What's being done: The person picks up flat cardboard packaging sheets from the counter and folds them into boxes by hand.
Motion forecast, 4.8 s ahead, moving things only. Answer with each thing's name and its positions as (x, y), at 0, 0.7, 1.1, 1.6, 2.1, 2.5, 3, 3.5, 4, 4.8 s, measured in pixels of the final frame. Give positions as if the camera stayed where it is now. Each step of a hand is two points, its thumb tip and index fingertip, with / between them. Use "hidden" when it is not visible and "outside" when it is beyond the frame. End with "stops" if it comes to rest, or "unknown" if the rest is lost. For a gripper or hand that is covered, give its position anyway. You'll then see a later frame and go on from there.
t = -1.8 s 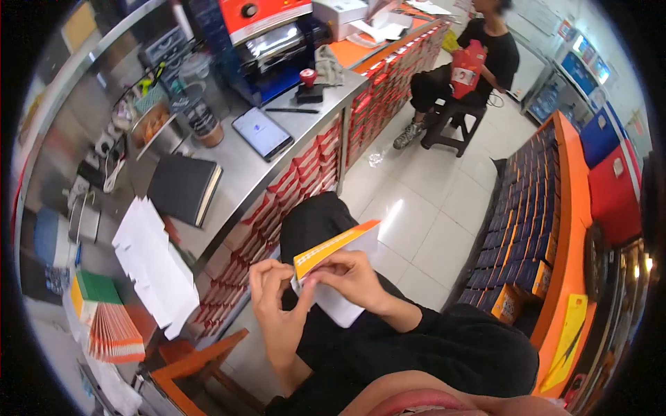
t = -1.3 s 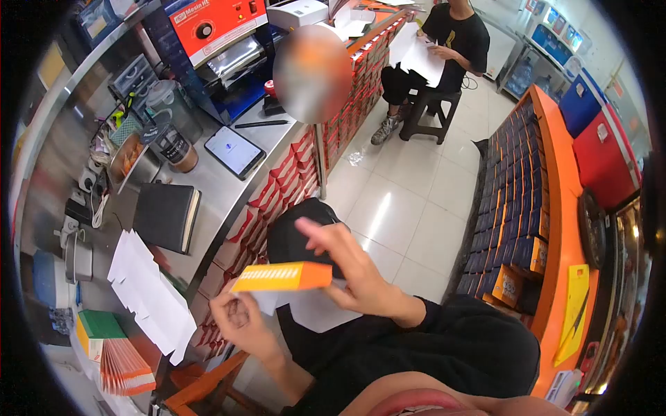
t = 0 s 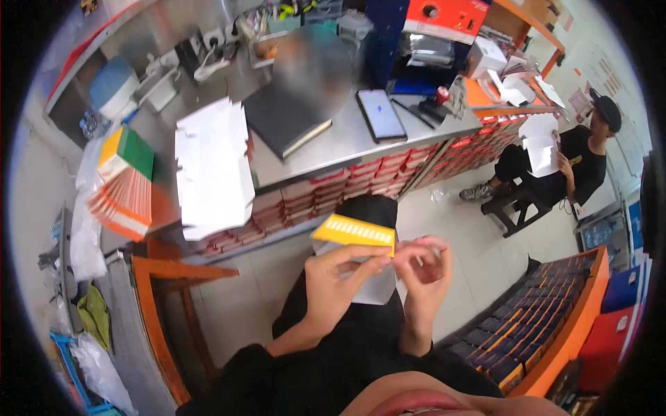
orange, yellow and green printed cardboard box: (357, 244) (350, 246) (363, 233) (415, 227) (429, 269) (437, 270) (421, 248) (396, 281) (365, 244) (339, 253)
left hand: (381, 263)/(380, 248) (378, 265)/(369, 250) (369, 251)/(348, 233) (354, 247)/(331, 222) (371, 264)/(375, 260) (373, 259)/(370, 253) (385, 269)/(385, 264) (376, 261)/(368, 247) (348, 263)/(337, 256) (353, 249)/(346, 238)
right hand: (394, 260)/(420, 239) (392, 263)/(428, 239) (384, 271)/(406, 257) (425, 246)/(439, 224) (416, 271)/(445, 257) (400, 267)/(422, 258) (397, 260)/(407, 250) (388, 287)/(399, 268) (402, 248)/(408, 222) (373, 258)/(397, 242)

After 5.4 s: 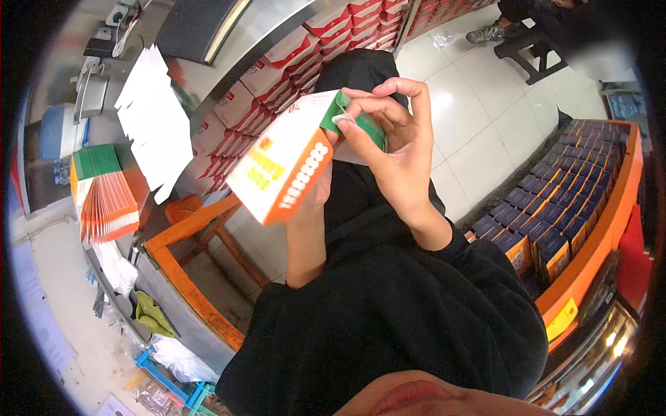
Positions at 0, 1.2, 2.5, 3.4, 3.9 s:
orange, yellow and green printed cardboard box: (302, 151) (308, 99) (310, 141) (37, 223) (72, 210)
left hand: (309, 132)/(305, 110) (364, 147)/(363, 134) (264, 118)/(275, 117) (90, 243)/(83, 239) (105, 236)/(94, 244)
right hand: (345, 124)/(378, 89) (315, 150)/(312, 73) (337, 129)/(337, 126) (54, 205)/(42, 199) (94, 190)/(79, 195)

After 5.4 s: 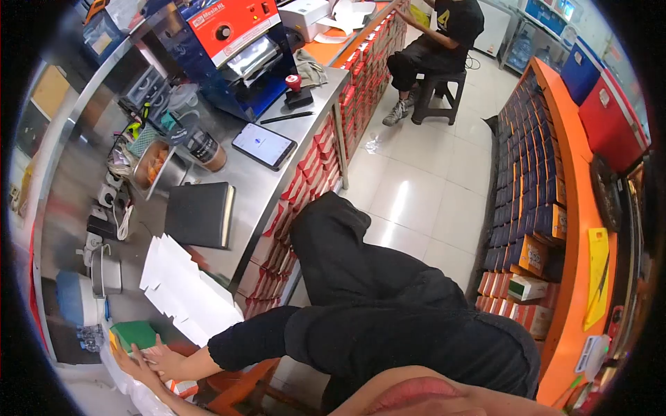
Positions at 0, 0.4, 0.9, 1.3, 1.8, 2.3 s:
flat white cardboard packaging sheet: (187, 291) (187, 291) (187, 291) (189, 290) (167, 281) (227, 269)
left hand: (131, 346)/(114, 342) (139, 348)/(120, 361) (156, 363)/(145, 382) (239, 330)/(209, 298) (194, 320)/(195, 319) (291, 287)/(287, 286)
right hand: (157, 378)/(148, 368) (202, 379)/(193, 372) (317, 303)/(306, 304) (358, 265)/(351, 265) (383, 251)/(371, 249) (318, 294)/(291, 246)

